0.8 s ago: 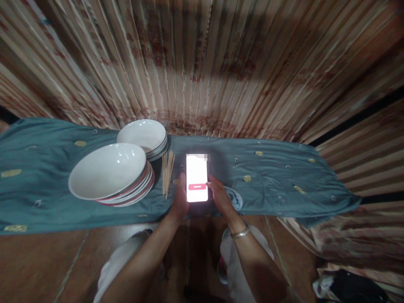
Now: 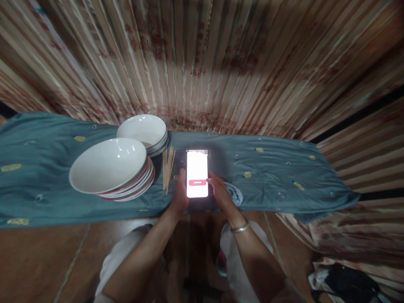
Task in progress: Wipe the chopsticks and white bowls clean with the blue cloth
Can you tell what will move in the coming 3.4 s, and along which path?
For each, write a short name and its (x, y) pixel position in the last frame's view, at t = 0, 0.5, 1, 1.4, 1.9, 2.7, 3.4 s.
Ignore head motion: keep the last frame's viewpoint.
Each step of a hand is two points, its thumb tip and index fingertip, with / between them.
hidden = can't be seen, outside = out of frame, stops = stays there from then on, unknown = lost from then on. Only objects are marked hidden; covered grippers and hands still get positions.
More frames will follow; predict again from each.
right hand: (207, 179)/(199, 174) (207, 180)/(200, 175) (209, 180)/(202, 178) (206, 179)/(200, 179) (204, 179)/(196, 176) (193, 187)/(203, 170) (190, 186)/(208, 165)

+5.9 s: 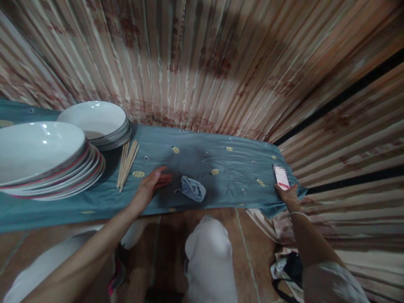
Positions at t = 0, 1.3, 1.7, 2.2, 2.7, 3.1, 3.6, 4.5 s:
small blue cloth: (193, 189) (186, 189) (187, 185) (185, 179) (186, 175) (192, 167) (186, 170) (177, 165)
pair of wooden chopsticks: hidden hidden (132, 160) (140, 163) (158, 163) (174, 162) (185, 162) (165, 155)
left hand: (160, 170)/(167, 169) (131, 179)/(137, 172) (130, 180)/(136, 170) (134, 178)/(138, 175) (148, 174)/(150, 174) (173, 175)/(170, 173) (179, 177)/(179, 173) (165, 168)/(163, 167)
right hand: (274, 184)/(292, 184) (186, 188)/(192, 189) (188, 190)/(189, 185) (189, 184)/(187, 181) (188, 176)/(187, 175) (199, 162)/(194, 163) (190, 160)/(186, 168) (184, 166)/(184, 165)

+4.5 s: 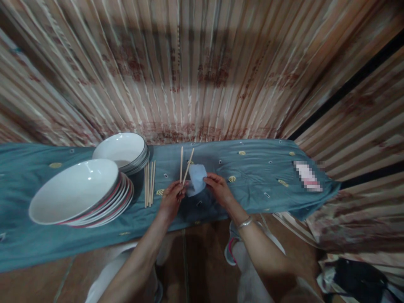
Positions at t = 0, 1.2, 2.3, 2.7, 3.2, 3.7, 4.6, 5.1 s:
small blue cloth: (196, 179) (186, 184) (197, 182) (200, 187) (207, 183) (203, 183) (198, 184) (194, 191)
pair of wooden chopsticks: (184, 171) (183, 170) (180, 166) (177, 164) (195, 176) (194, 175) (207, 173) (204, 175)
left hand: (186, 184)/(184, 183) (189, 188)/(183, 190) (185, 182)/(184, 177) (183, 180)/(181, 176) (195, 187)/(194, 187) (195, 188)/(193, 190) (198, 194)/(196, 204) (199, 196)/(193, 202)
right hand: (203, 179)/(202, 177) (194, 186)/(194, 179) (205, 186)/(203, 173) (206, 184)/(206, 187) (209, 174)/(211, 179) unknown

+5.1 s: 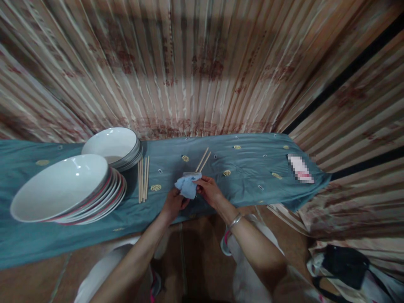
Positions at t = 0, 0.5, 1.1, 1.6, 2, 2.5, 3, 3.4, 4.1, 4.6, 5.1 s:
small blue cloth: (187, 185) (210, 165) (198, 174) (189, 184) (199, 172) (207, 166) (201, 170) (189, 182) (193, 177) (210, 164) (200, 171)
pair of wooden chopsticks: (198, 169) (202, 184) (201, 175) (199, 169) (200, 177) (199, 184) (197, 182) (198, 169) (199, 173) (200, 183) (195, 182)
left hand: (192, 190)/(187, 196) (199, 193)/(199, 200) (197, 189)/(196, 192) (194, 190)/(189, 196) (197, 190)/(198, 197) (198, 193)/(197, 195) (194, 191)/(195, 195) (191, 189)/(189, 201) (193, 190)/(192, 197) (195, 194)/(194, 198) (192, 190)/(189, 195)
right hand: (191, 182)/(193, 180) (215, 162)/(219, 164) (203, 171)/(206, 173) (193, 180)/(195, 179) (204, 169)/(207, 170) (212, 164)/(215, 164) (206, 167)/(210, 169) (193, 178)/(195, 178) (198, 174)/(199, 173) (215, 161)/(219, 162) (204, 167)/(209, 170)

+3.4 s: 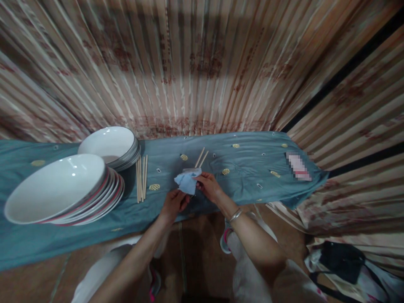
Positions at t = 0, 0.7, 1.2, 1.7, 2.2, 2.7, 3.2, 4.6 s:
small blue cloth: (187, 181) (191, 177) (208, 163) (199, 170) (185, 182) (184, 185) (194, 173) (184, 183)
pair of wooden chopsticks: (196, 168) (198, 172) (199, 182) (193, 181) (195, 169) (194, 169) (196, 175) (194, 169)
left hand: (190, 188)/(187, 200) (191, 189)/(191, 196) (193, 193)/(193, 197) (190, 189)/(188, 194) (185, 188)/(182, 195) (186, 190)/(182, 192) (189, 190)/(189, 194) (186, 190)/(182, 201)
right hand: (191, 178)/(194, 177) (196, 174)/(198, 172) (214, 160)/(217, 161) (203, 166)/(207, 169) (188, 180)/(191, 177) (187, 181)/(190, 179) (198, 169)/(202, 169) (187, 180)/(190, 178)

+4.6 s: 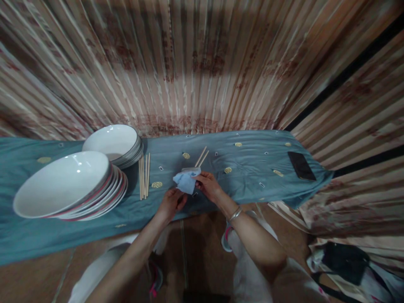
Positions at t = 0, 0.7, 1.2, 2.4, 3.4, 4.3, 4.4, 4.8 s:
small blue cloth: (186, 181) (185, 182) (199, 167) (185, 182) (183, 211) (181, 223) (180, 223) (182, 210)
pair of wooden chopsticks: (196, 167) (196, 167) (194, 180) (195, 165) (177, 188) (174, 193) (174, 193) (180, 190)
left hand: (188, 187)/(184, 198) (188, 190)/(186, 196) (189, 190)/(190, 195) (188, 188)/(186, 198) (181, 184)/(181, 188) (176, 180)/(172, 184) (177, 180)/(174, 184) (184, 184)/(185, 187)
right hand: (189, 178)/(192, 176) (190, 178)/(192, 177) (204, 164)/(208, 166) (188, 179)/(191, 178) (181, 204)/(186, 205) (178, 218)/(184, 217) (178, 217)/(184, 217) (181, 203)/(186, 204)

